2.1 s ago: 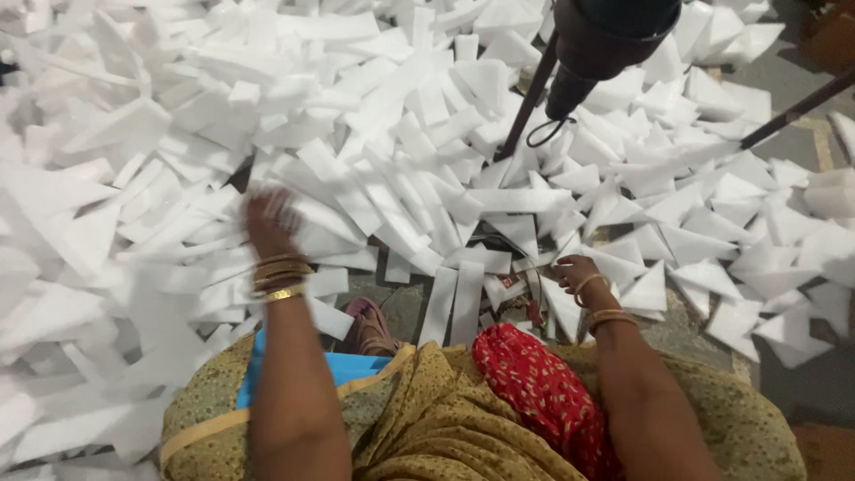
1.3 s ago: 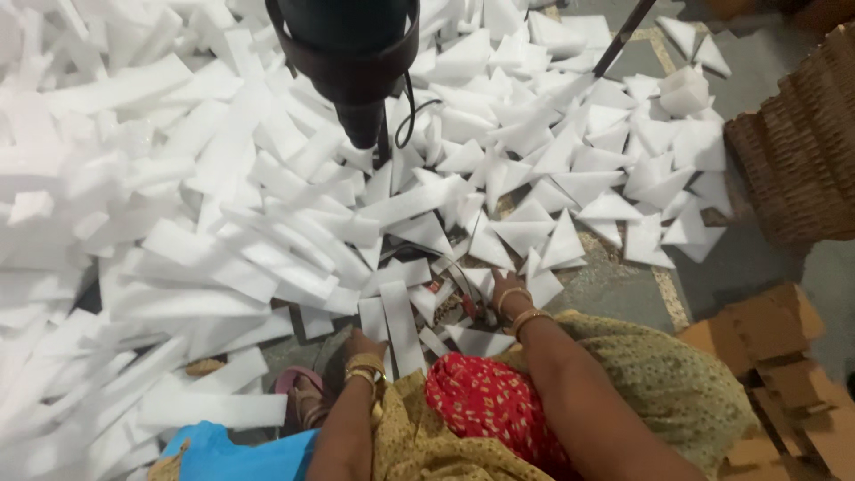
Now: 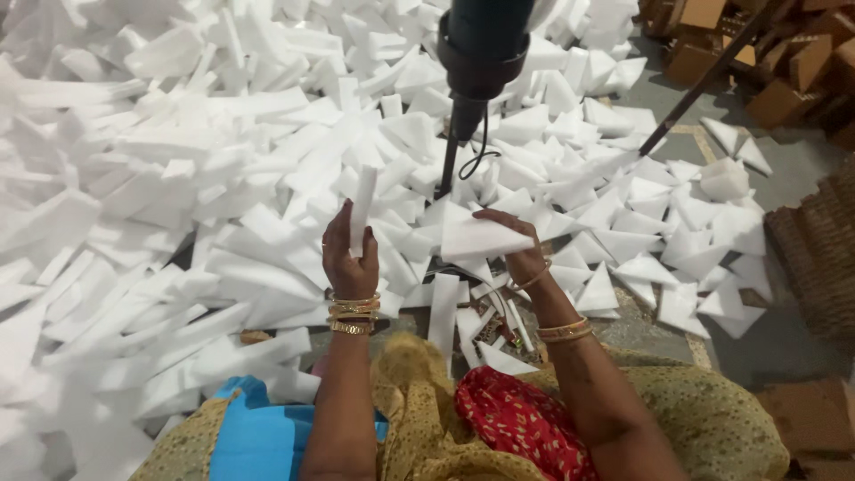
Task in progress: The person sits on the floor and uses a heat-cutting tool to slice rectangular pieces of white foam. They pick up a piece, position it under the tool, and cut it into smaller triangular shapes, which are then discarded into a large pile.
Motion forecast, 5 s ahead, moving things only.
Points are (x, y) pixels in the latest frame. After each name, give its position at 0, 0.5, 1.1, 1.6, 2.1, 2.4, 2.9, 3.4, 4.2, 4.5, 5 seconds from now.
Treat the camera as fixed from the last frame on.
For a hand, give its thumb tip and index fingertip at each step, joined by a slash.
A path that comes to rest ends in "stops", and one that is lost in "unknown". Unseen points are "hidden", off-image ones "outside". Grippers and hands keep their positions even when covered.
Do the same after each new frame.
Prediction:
white foam strip: (362, 214) (414, 285) (424, 296) (426, 296) (437, 287) (454, 254) (460, 248) (445, 301) (401, 321) (363, 316) (368, 292)
white foam triangle: (478, 235) (453, 252) (453, 260) (455, 263) (463, 252) (481, 208) (495, 199) (471, 258) (408, 296) (388, 301) (404, 302)
left hand: (366, 232)/(345, 203) (407, 251)/(398, 222) (422, 259)/(410, 222) (426, 257)/(409, 222) (423, 236)/(422, 212) (430, 183)/(447, 170) (436, 167)/(451, 151) (419, 251)/(417, 217) (351, 269)/(369, 250) (365, 272)/(395, 271) (364, 280)/(357, 259)
right hand: (494, 232)/(477, 218) (465, 253)/(463, 222) (462, 256)/(450, 226) (462, 258)/(450, 228) (469, 246)/(457, 218) (484, 197)/(474, 174) (498, 182)/(482, 157) (477, 244)/(461, 213) (417, 295)/(398, 270) (415, 312)/(394, 307) (498, 265)/(494, 259)

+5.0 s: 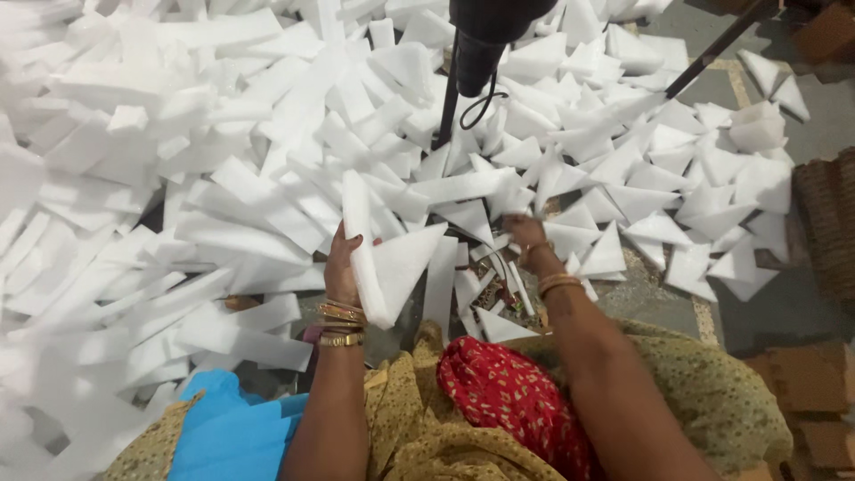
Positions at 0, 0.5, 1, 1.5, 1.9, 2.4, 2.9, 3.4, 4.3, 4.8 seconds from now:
white foam strip: (362, 251) (365, 247) (377, 248) (386, 243) (377, 235) (351, 225) (399, 260) (406, 267) (445, 213) (459, 222)
white foam triangle: (401, 266) (398, 272) (406, 276) (418, 266) (420, 297) (404, 285) (434, 295) (440, 293) (481, 248) (498, 254)
white foam triangle: (466, 218) (466, 218) (466, 218) (457, 210) (397, 241) (377, 254) (433, 231) (439, 232) (476, 171) (498, 176)
left hand: (357, 241)/(350, 215) (366, 236)/(355, 215) (377, 238)/(364, 217) (382, 228)/(363, 202) (379, 231)/(359, 203) (358, 229)/(335, 209) (394, 244)/(373, 198) (405, 252)/(383, 198) (439, 172)/(433, 133) (459, 184)/(443, 132)
right hand: (505, 222)/(501, 215) (478, 253)/(479, 240) (495, 220)/(505, 229) (486, 170)/(500, 134) (404, 238)/(402, 207) (391, 261)/(382, 235) (440, 224)/(432, 182) (443, 222)/(434, 182) (482, 158)/(473, 128) (505, 161)/(494, 113)

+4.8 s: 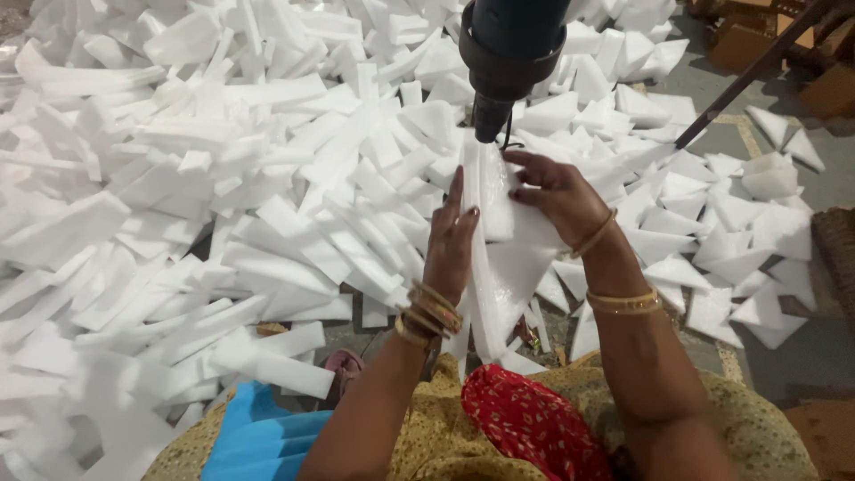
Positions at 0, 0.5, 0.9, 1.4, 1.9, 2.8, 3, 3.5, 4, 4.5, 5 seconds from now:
white foam strip: (474, 251) (455, 297) (452, 301) (450, 301) (393, 266) hidden hidden hidden hidden hidden hidden
white foam triangle: (510, 279) (488, 320) (483, 326) (479, 327) (408, 296) hidden hidden hidden hidden hidden hidden
white foam triangle: (508, 210) (484, 257) (481, 265) (484, 271) (425, 239) hidden hidden hidden hidden hidden hidden
white foam strip: (458, 331) (458, 331) (458, 331) (458, 331) (458, 331) (458, 331) (458, 331) (460, 313) (455, 300) (469, 278) (475, 290)
white foam triangle: (552, 289) (552, 289) (552, 289) (552, 289) (552, 289) (552, 289) (552, 289) (552, 289) (522, 273) (498, 226) (496, 251)
left hand: (474, 217)/(459, 174) (458, 279)/(436, 227) (460, 289)/(436, 235) (462, 292)/(441, 237) (396, 278)/(383, 252) (405, 306)/(397, 297) (446, 329)/(429, 311) (462, 343)/(438, 320) (462, 325)/(444, 312) (463, 269)/(438, 232) (461, 254)/(460, 231)
right hand: (514, 198)/(503, 159) (485, 246)/(473, 207) (476, 253)/(464, 213) (473, 257)/(463, 209) (490, 225)/(486, 202) (523, 299)/(526, 300) (532, 296)/(538, 293) (535, 303)/(558, 298) (514, 287)/(532, 286) (514, 232)/(512, 211) (513, 264)/(502, 223)

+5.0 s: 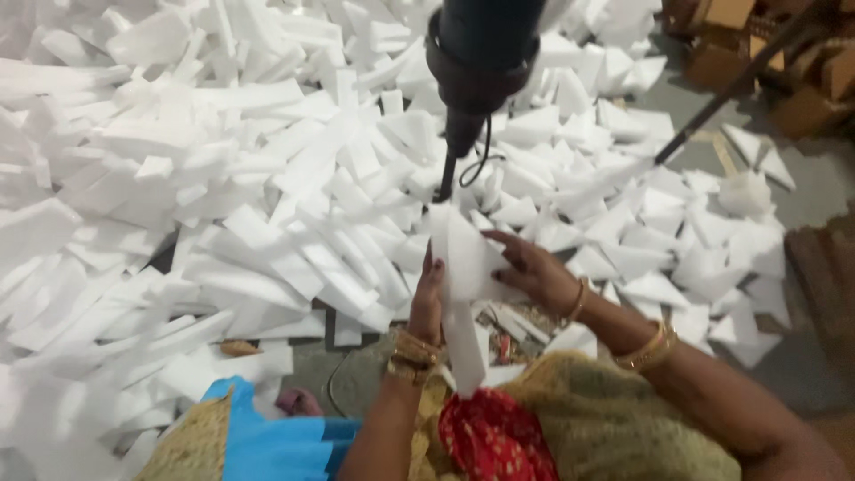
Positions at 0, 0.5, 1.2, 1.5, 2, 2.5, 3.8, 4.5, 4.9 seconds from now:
white foam strip: (454, 301) (444, 293) (451, 294) (456, 239) (453, 256) (458, 288) (453, 293) (458, 286) (455, 302)
white foam triangle: (477, 263) (471, 258) (476, 260) (478, 209) (477, 214) (481, 253) (485, 316) (489, 316) (493, 335)
white foam triangle: (604, 305) (604, 305) (604, 305) hidden hidden hidden (607, 297) (578, 247) (486, 270)
left hand: (441, 262)/(440, 237) (448, 268)/(429, 225) (443, 257)/(431, 220) (433, 183)/(447, 157) (426, 203)/(433, 167) (441, 253)/(436, 213) (438, 282)/(432, 267) (446, 272)/(443, 249) (455, 275)/(435, 235)
right hand: (494, 275)/(483, 232) (495, 277)/(481, 232) (497, 277)/(481, 230) (498, 217)/(483, 179) (501, 227)/(483, 179) (503, 271)/(486, 222) (583, 331)/(591, 299) (614, 263)/(618, 259) (531, 289)/(519, 256)

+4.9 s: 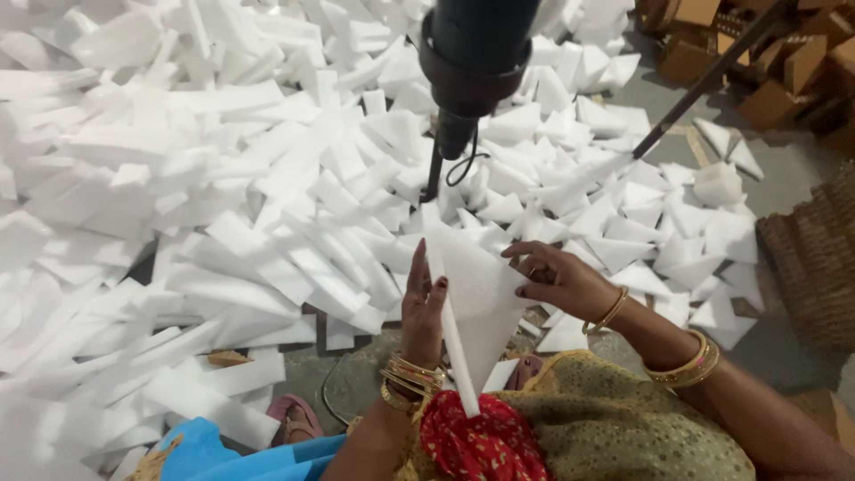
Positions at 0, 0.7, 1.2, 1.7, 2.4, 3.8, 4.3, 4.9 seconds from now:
white foam strip: (446, 310) (452, 320) (456, 318) (448, 259) (463, 324) hidden hidden hidden
white foam triangle: (486, 341) (488, 343) (491, 335) (490, 276) (499, 348) hidden hidden hidden
white foam triangle: (476, 274) (482, 277) (484, 273) (482, 211) (492, 266) hidden hidden hidden
left hand: (445, 281)/(422, 240) (457, 289)/(431, 246) (461, 289)/(435, 247) (433, 197)/(433, 168) (441, 276)/(441, 235) outside (309, 259)/(300, 252) (365, 317)/(350, 309)
right hand: (522, 291)/(508, 258) (507, 279)/(490, 242) (506, 275)/(489, 240) (497, 201)/(483, 173) (520, 269)/(504, 223) (496, 282)/(481, 263) (516, 266)/(502, 251) (581, 285)/(581, 279)

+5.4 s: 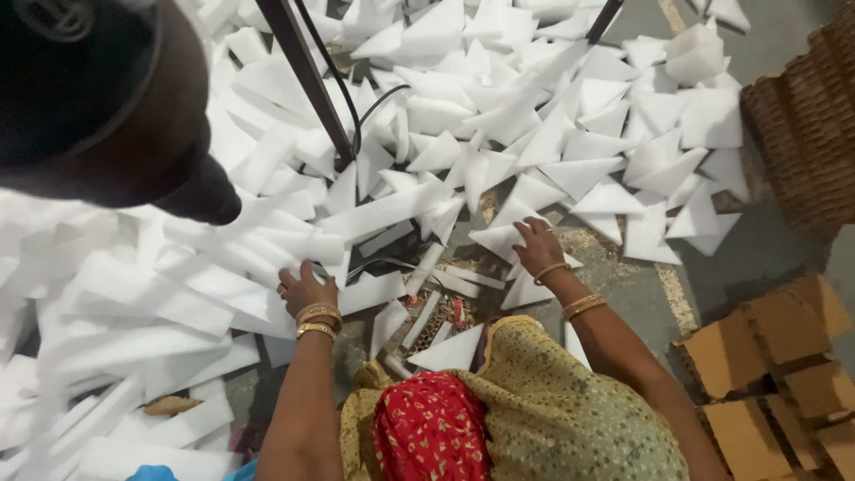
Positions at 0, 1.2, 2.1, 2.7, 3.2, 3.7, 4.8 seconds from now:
white foam strip: (305, 267) (385, 298) (384, 355) (357, 357) (363, 362) (368, 361) (350, 305)
white foam triangle: (498, 240) (431, 270) (398, 336) (389, 336) (389, 320) (384, 332) (360, 249)
left hand: (332, 280)/(308, 261) (370, 313)/(373, 282) (376, 338)/(346, 278) (340, 336)/(324, 274) (348, 336)/(327, 277) (353, 333)/(329, 275) (301, 262)/(313, 215)
right hand: (515, 247)/(517, 223) (444, 253)/(438, 220) (417, 306)/(387, 253) (432, 317)/(406, 307) (428, 305)/(419, 290) (422, 313)/(388, 265) (395, 237)/(366, 196)

